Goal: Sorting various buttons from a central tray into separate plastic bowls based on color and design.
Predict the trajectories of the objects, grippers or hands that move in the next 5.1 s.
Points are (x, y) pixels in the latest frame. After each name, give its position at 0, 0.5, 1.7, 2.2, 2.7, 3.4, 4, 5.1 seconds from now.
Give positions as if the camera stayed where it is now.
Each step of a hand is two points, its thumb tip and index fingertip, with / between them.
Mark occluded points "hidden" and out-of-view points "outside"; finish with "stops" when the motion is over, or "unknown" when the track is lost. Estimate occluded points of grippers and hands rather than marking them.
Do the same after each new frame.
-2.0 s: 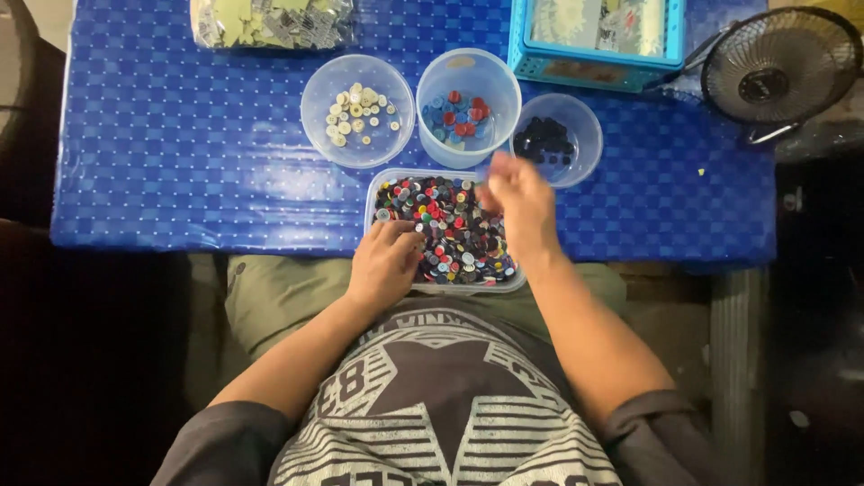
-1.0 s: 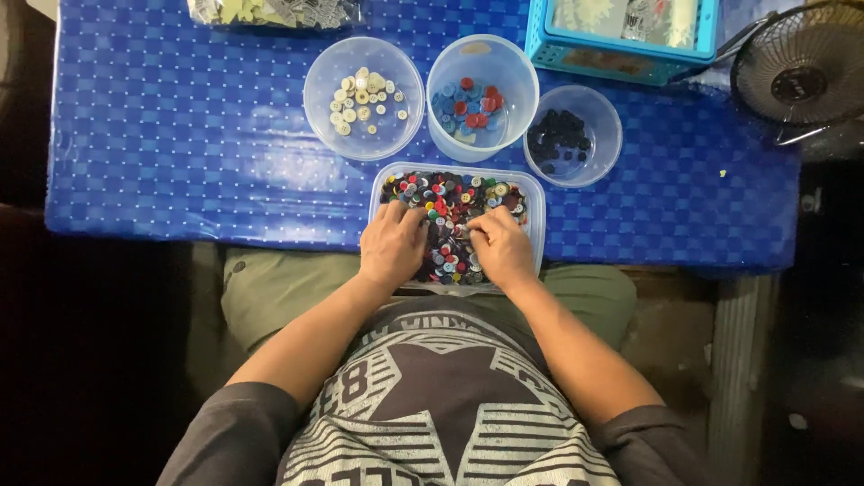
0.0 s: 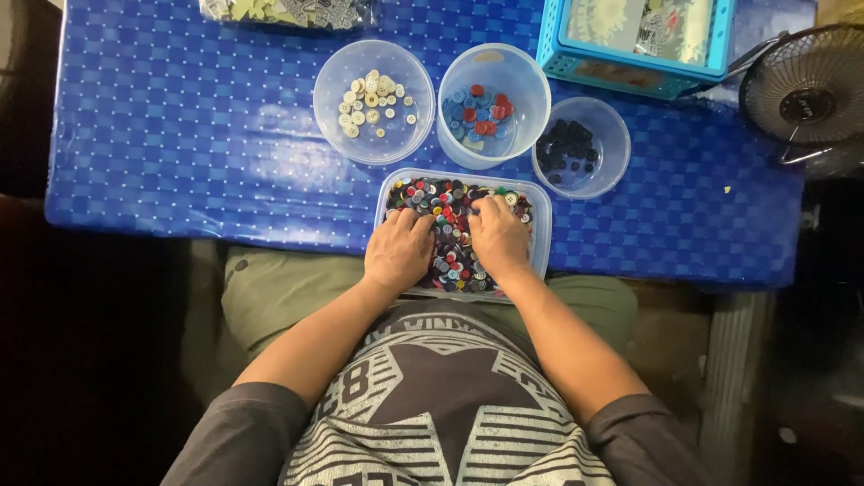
small blue button: hidden hidden hidden (507, 232) (501, 235) (493, 238) (493, 237) (508, 214)
right hand: (471, 218)/(476, 209) (496, 228)/(494, 228) (484, 233)/(478, 218) (495, 235)/(491, 234) (500, 237)/(492, 235) (508, 230)/(484, 226) (497, 237)/(491, 228) (513, 218)/(511, 207)

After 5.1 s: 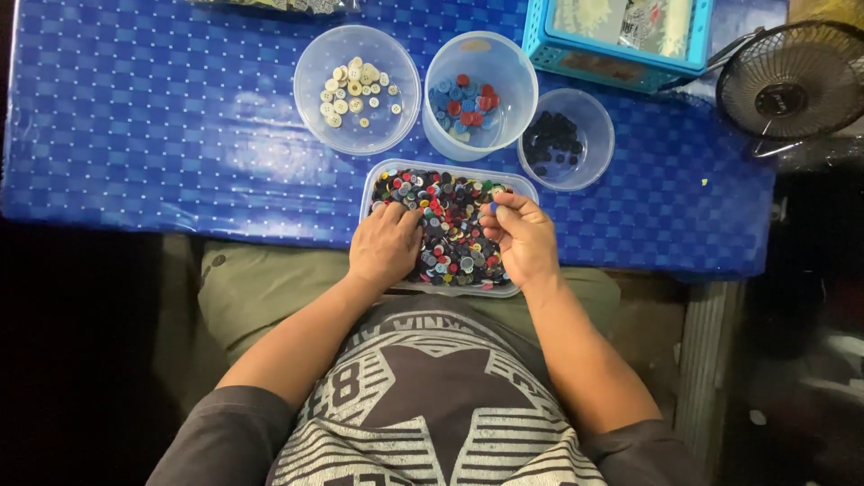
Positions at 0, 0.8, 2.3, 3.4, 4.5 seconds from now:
left hand: (418, 230)/(418, 216) (419, 230)/(417, 216) (450, 275)/(441, 231) (421, 222)/(427, 213) (429, 234)/(424, 231)
right hand: (499, 211)/(497, 199) (518, 150)/(517, 130) (463, 261)/(459, 252) (487, 240)/(485, 226) (480, 242)/(481, 229)

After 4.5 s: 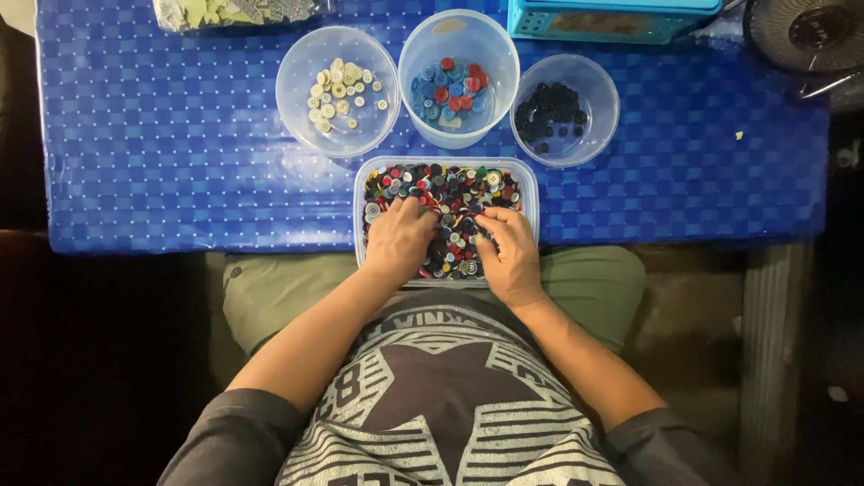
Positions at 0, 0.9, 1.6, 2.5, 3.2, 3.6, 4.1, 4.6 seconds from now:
pink button: hidden (412, 208) (443, 124) (457, 67) stops
left hand: (431, 228)/(425, 226) (402, 204)/(411, 207) (441, 124)/(439, 134) (412, 262)/(410, 230) (399, 245)/(409, 219) (409, 236)/(408, 223) (383, 214)/(399, 209) (397, 223)/(401, 218)

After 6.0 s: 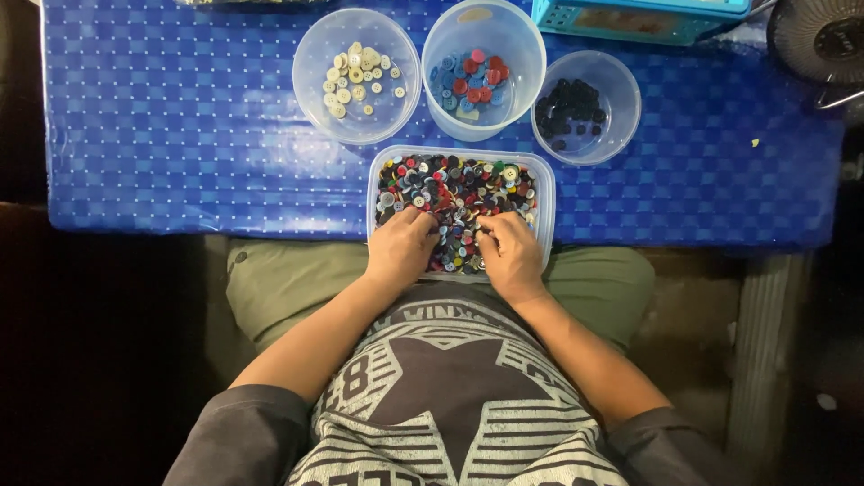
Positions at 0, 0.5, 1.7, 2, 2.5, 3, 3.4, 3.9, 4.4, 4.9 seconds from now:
dark blue button: (477, 227) (456, 231) hidden hidden hidden hidden hidden hidden hidden hidden
left hand: (433, 237)/(430, 230) (449, 249)/(445, 251) (426, 235)/(421, 231) stops
right hand: (482, 233)/(480, 222) (458, 251)/(450, 242) (506, 214)/(506, 200) (483, 240)/(484, 229) (490, 231)/(497, 235) (499, 232)/(495, 221) (565, 174)/(587, 149) (493, 239)/(488, 236) (516, 234)/(512, 224) (509, 237)/(511, 218)

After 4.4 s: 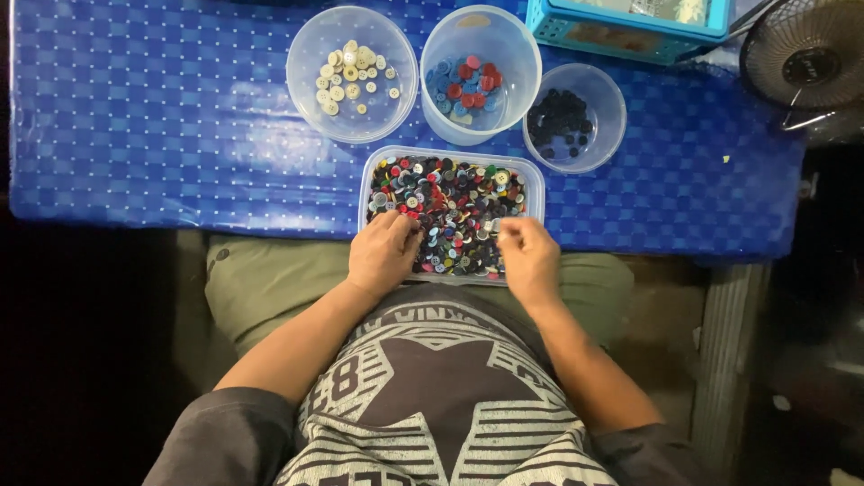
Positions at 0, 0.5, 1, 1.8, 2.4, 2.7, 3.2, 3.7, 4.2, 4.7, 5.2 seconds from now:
large cream button: (501, 175) (501, 175) (501, 175) (501, 175) (501, 175) (503, 180) (468, 227) (419, 185) hidden hidden hidden
pink button: hidden hidden hidden hidden (408, 258) (408, 258) (408, 258) (408, 258) (408, 258) (408, 258) (431, 206)
small white button: hidden hidden (480, 233) (481, 239) (424, 203) hidden hidden hidden hidden hidden hidden
left hand: (417, 237)/(414, 231) (418, 238)/(414, 231) (418, 239)/(415, 231) (416, 235)/(414, 229) (425, 206)/(422, 199) (371, 142)/(359, 124) (447, 235)/(449, 216) (421, 183)/(421, 187) (390, 198)/(392, 190) (395, 258)/(398, 241) (426, 255)/(420, 259)
right hand: (504, 236)/(501, 226) (497, 239)/(499, 221) (486, 245)/(486, 240) (486, 238)/(484, 229) (475, 226)/(478, 210) (485, 212)/(492, 183) (474, 231)/(482, 224) (473, 232)/(473, 227) stops

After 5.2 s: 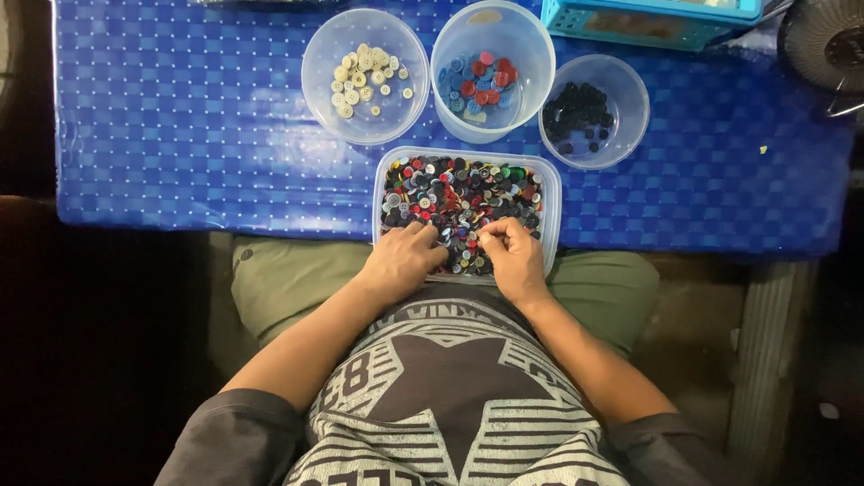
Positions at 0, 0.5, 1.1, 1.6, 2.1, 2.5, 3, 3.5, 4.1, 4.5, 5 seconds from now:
pink button: (442, 209) (465, 155) (467, 167) (488, 74) stops
left hand: (439, 256)/(434, 260) (468, 171)/(474, 160) (474, 171)/(474, 153) (442, 207)/(444, 191) (418, 228)/(421, 217) (417, 226)/(422, 212) (421, 229)/(425, 216) (423, 234)/(425, 217) (428, 233)/(422, 229) (424, 227)/(427, 222) (425, 235)/(426, 220)
right hand: (486, 237)/(484, 233) (485, 238)/(482, 235) (483, 238)/(480, 236) (484, 238)/(481, 235) (484, 239)/(484, 229) (468, 252)/(462, 236) (483, 239)/(482, 234) (489, 235)/(484, 228) (481, 237)/(481, 225) (479, 239)/(479, 227) (475, 243)/(473, 230)

